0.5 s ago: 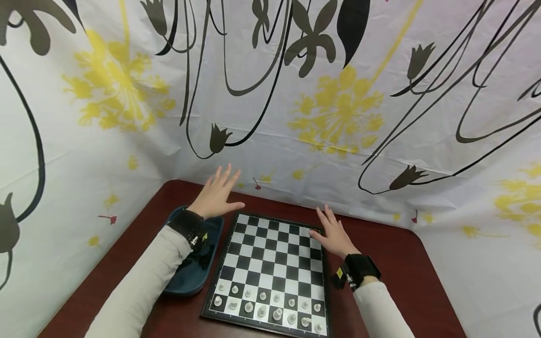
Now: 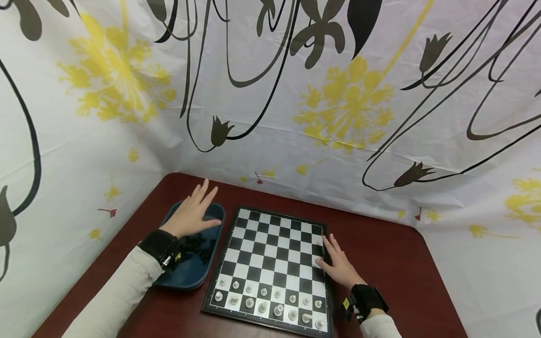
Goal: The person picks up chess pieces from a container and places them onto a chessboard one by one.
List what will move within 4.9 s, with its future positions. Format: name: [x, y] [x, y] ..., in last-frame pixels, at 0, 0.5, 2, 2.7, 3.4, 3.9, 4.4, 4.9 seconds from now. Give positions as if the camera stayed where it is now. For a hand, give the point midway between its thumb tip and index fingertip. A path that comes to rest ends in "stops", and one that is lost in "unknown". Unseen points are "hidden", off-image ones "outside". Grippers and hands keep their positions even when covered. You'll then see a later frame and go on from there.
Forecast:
black chess bishop: hidden hidden hidden [208, 245] [206, 240] [211, 223] [239, 206] [249, 214]
left hand: [220, 205] [209, 222] [212, 255] [205, 251] [209, 242] [213, 223] [240, 206] [251, 213]
right hand: [324, 249] [324, 263] stops

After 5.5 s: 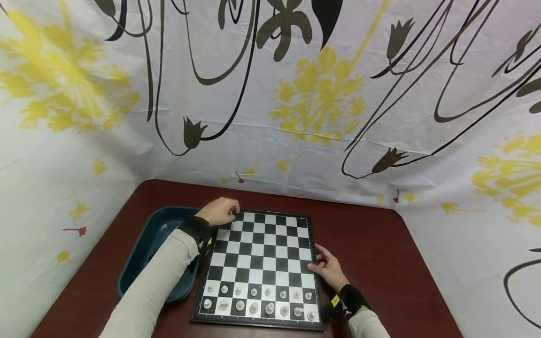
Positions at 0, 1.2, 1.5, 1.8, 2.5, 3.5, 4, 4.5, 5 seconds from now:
black chess bishop: [236, 215] [247, 217] stops
left hand: [239, 216] [250, 216] [253, 217] [252, 214] [221, 212] [186, 238] [181, 253] [181, 258] [175, 257]

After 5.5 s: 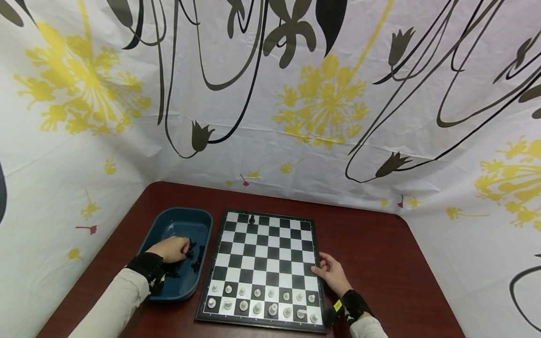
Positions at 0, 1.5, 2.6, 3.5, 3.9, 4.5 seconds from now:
black chess knight: [186, 252] [199, 220] [227, 209] [243, 216] stops
left hand: [186, 256] [200, 223] [229, 209] [248, 213] [248, 216] [245, 212]

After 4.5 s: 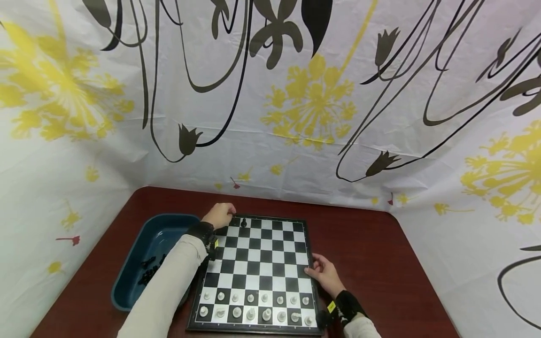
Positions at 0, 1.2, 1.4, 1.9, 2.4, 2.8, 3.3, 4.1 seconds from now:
left hand: [236, 215] [183, 219] [176, 224] [175, 247] [171, 264] [169, 273] [167, 277] [165, 277]

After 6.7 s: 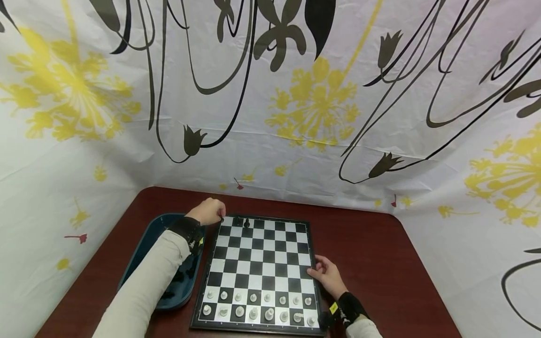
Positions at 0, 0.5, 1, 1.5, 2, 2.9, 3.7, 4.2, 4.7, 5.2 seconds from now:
black chess pawn: [221, 219] [226, 227] stops
black chess rook: hidden hidden hidden hidden hidden hidden [176, 269] [176, 263] [181, 252] [184, 224]
left hand: [223, 218] [226, 228] [227, 231] [229, 222] [208, 220] [176, 243] [178, 273] [176, 272] [180, 255] [186, 226]

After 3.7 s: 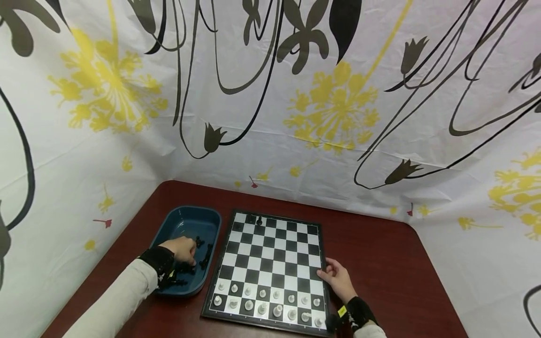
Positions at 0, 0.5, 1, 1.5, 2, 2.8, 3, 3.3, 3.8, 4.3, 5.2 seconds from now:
black chess rook: [192, 260] [193, 254] [197, 244] [201, 218] [212, 202] [237, 203] [240, 204] [241, 211] [242, 215] stops
left hand: [194, 264] [192, 262] [196, 247] [204, 220] [215, 204] [240, 204] [242, 206] [243, 211] [244, 214] [244, 216] [231, 202]

